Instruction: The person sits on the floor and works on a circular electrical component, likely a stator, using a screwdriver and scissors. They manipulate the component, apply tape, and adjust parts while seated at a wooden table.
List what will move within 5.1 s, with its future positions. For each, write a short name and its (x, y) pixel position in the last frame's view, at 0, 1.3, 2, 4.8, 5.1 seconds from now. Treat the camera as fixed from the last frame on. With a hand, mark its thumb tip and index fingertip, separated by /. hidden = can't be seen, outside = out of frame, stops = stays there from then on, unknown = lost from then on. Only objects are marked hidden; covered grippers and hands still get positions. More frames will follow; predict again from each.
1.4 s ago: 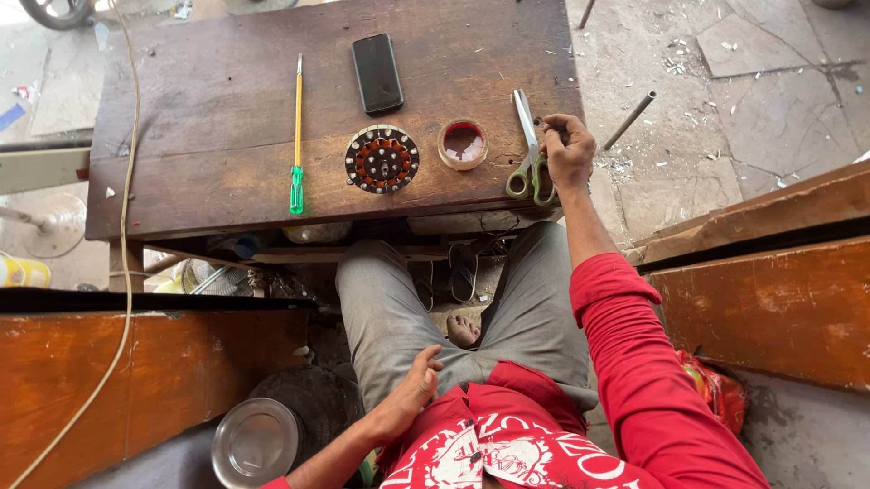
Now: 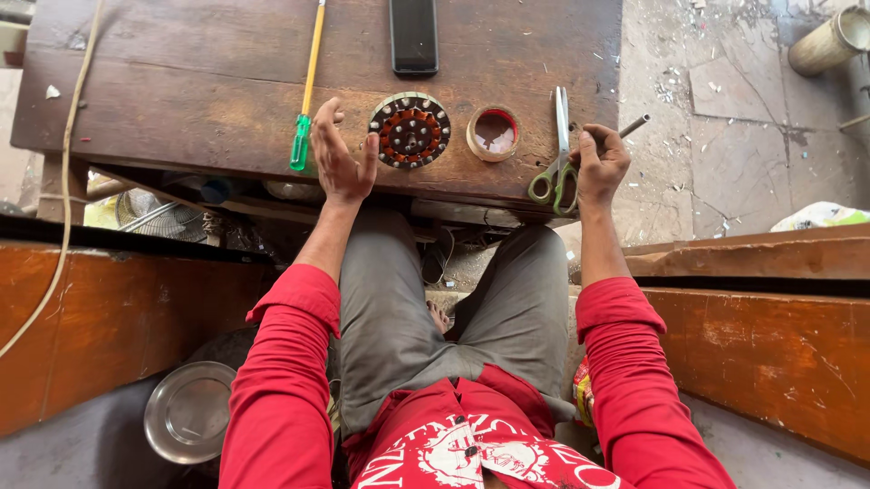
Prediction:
left hand: (374, 133)/(335, 100) (317, 117)/(323, 110) (340, 113)/(344, 116) (359, 136)/(355, 149) (362, 132)/(362, 142)
right hand: (585, 133)/(585, 129) (583, 134)/(582, 130) (579, 135)/(577, 131) (633, 136)/(637, 126) (610, 134)/(598, 124)

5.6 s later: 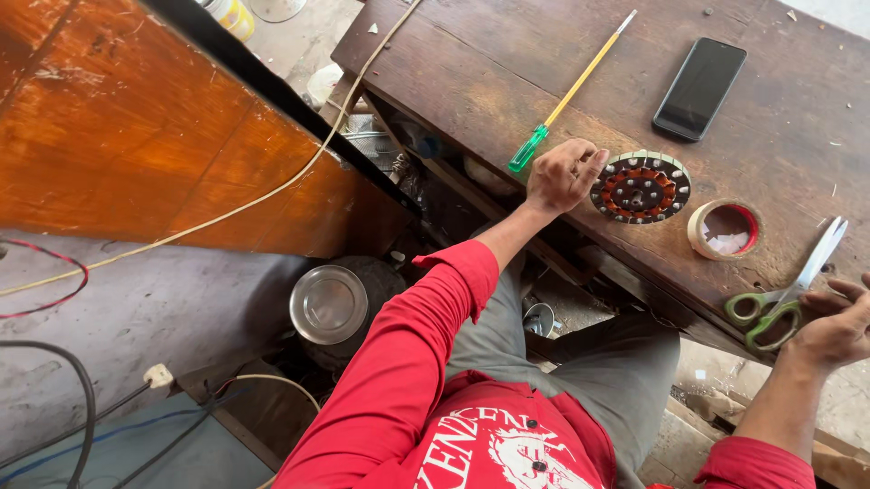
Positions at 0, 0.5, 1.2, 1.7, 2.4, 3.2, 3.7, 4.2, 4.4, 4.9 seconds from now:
right hand: outside/(862, 276) outside/(862, 284) outside outside (844, 305)/(863, 280) (845, 304)/(860, 282) (841, 307)/(855, 286) (838, 298)/(850, 279) (838, 296)/(849, 279) (833, 299)/(848, 287)

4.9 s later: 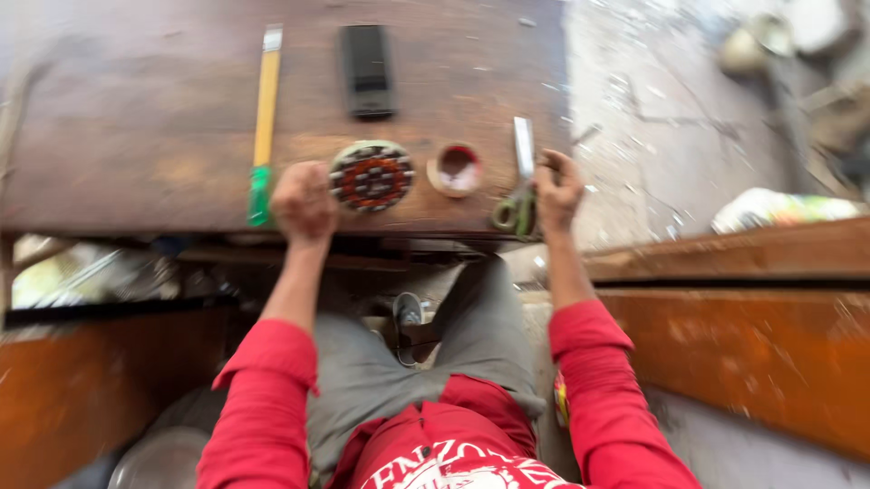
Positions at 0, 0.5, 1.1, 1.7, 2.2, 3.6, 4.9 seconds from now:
right hand: (545, 171)/(546, 158) (549, 169)/(551, 155) (551, 167)/(553, 154) (551, 167)/(553, 153) (553, 168)/(555, 155) (554, 170)/(554, 159) (559, 171)/(569, 147)

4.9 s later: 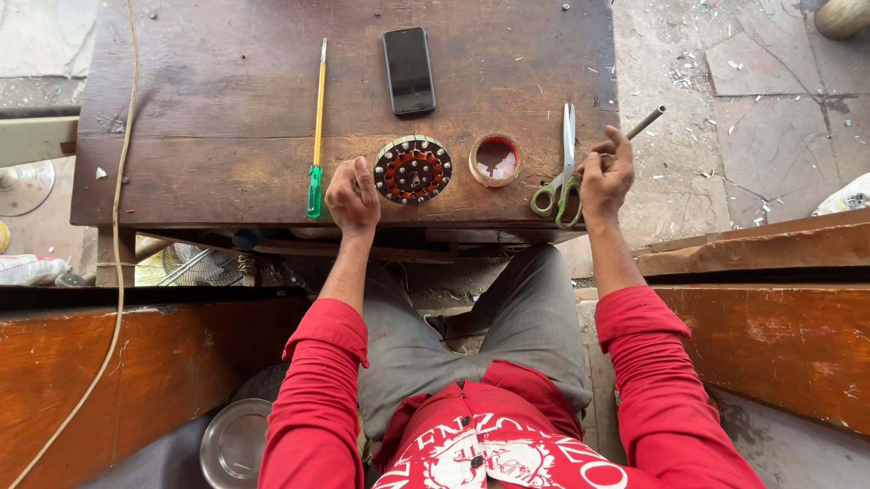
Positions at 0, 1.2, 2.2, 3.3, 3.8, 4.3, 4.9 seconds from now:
round stator with copper windings: (412, 170) (412, 170) (412, 170) (412, 170) (412, 145) (420, 143) (412, 135)
left hand: (358, 157)/(366, 170) (356, 159)/(364, 171) (355, 159)/(365, 171) (353, 148)/(358, 150) (397, 134)/(376, 104) (407, 127)/(402, 104) (397, 122)/(396, 95)
right hand: (595, 153)/(605, 128) (593, 157)/(603, 126) (595, 154)/(587, 140) (595, 140)/(586, 125) (577, 122)/(567, 110) (415, 118)/(414, 99) (406, 112)/(403, 100)

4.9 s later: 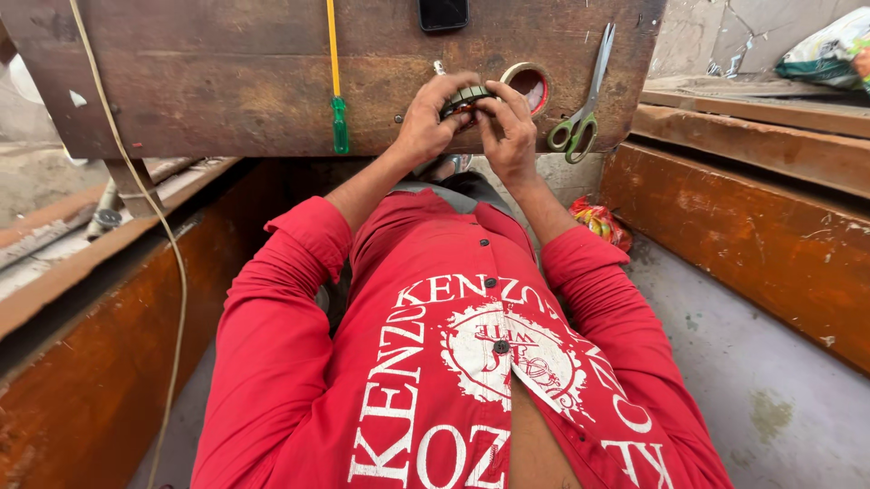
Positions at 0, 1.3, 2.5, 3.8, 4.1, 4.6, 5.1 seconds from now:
round stator with copper windings: (466, 101) (470, 108) (459, 103) (459, 97) (457, 95) (451, 88) (445, 92)
tape roll with red core: (525, 88) (525, 88) (525, 88) (525, 88) (525, 88) (525, 88) (528, 70)
left hand: (466, 120)/(469, 88) (468, 121)/(465, 96) (459, 110)/(454, 91) (459, 108)/(454, 80) (455, 103)/(453, 81) (452, 98)/(445, 70) (452, 98)/(447, 74)
right hand: (481, 116)/(481, 104) (478, 116)/(474, 104) (471, 114)/(468, 104) (476, 109)/(469, 96) (468, 106)/(463, 92) (511, 91)/(565, 51) (518, 87)/(595, 51)

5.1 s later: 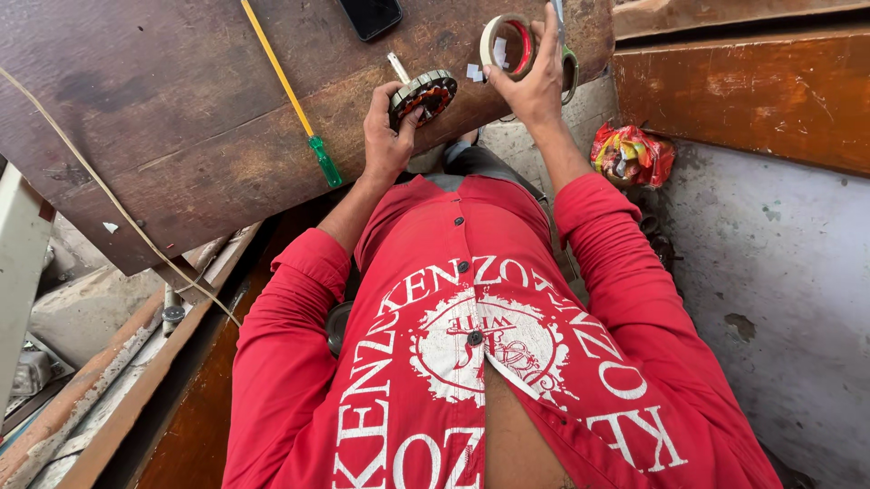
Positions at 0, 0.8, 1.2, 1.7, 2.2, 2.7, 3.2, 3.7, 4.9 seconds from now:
tape roll with red core: (507, 48) (483, 68) (494, 69) (497, 76) (500, 74) (503, 73) (496, 70) (495, 52) (493, 41)
right hand: (488, 71)/(551, 6) (463, 97)/(508, 37) (475, 92)/(517, 39) (477, 98)/(523, 47) unknown

